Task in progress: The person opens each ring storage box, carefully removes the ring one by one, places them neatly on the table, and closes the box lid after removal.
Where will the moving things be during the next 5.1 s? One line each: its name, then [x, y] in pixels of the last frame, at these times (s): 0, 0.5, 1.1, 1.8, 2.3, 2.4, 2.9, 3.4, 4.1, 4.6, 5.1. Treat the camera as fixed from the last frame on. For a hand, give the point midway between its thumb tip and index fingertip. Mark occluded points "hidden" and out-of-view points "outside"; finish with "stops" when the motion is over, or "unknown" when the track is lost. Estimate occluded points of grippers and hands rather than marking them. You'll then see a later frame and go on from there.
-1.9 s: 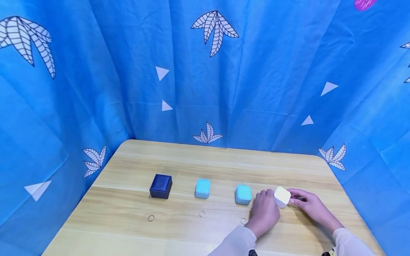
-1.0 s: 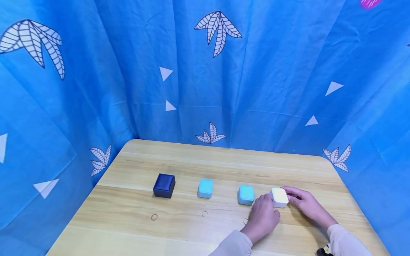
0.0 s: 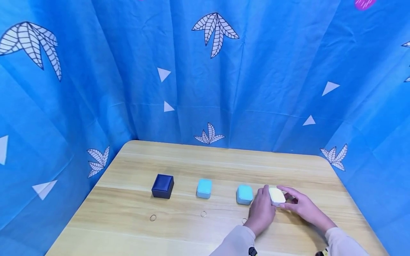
right hand: [278, 196] [277, 196] [278, 194] [277, 186] [276, 186] [276, 185] [283, 187] [279, 196] stops

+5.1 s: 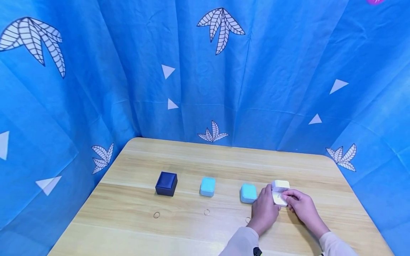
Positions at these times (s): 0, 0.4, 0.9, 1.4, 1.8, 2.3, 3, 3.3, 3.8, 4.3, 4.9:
thin metal ring: [280, 196] [280, 196] [280, 196] [284, 196] [283, 204] [285, 217] [285, 226] stops
right hand: [281, 197] [281, 196] [281, 197] [285, 197] [285, 204] [286, 217] [285, 224] [285, 224] [290, 196] [283, 179] [281, 182]

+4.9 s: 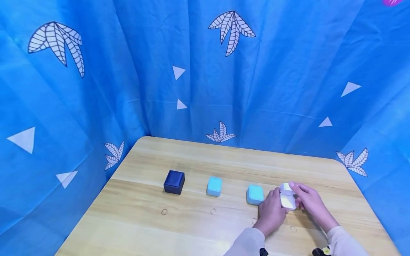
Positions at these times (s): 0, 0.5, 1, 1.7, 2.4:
right hand: [289, 184] [290, 185] [290, 188] [290, 195] [289, 196]

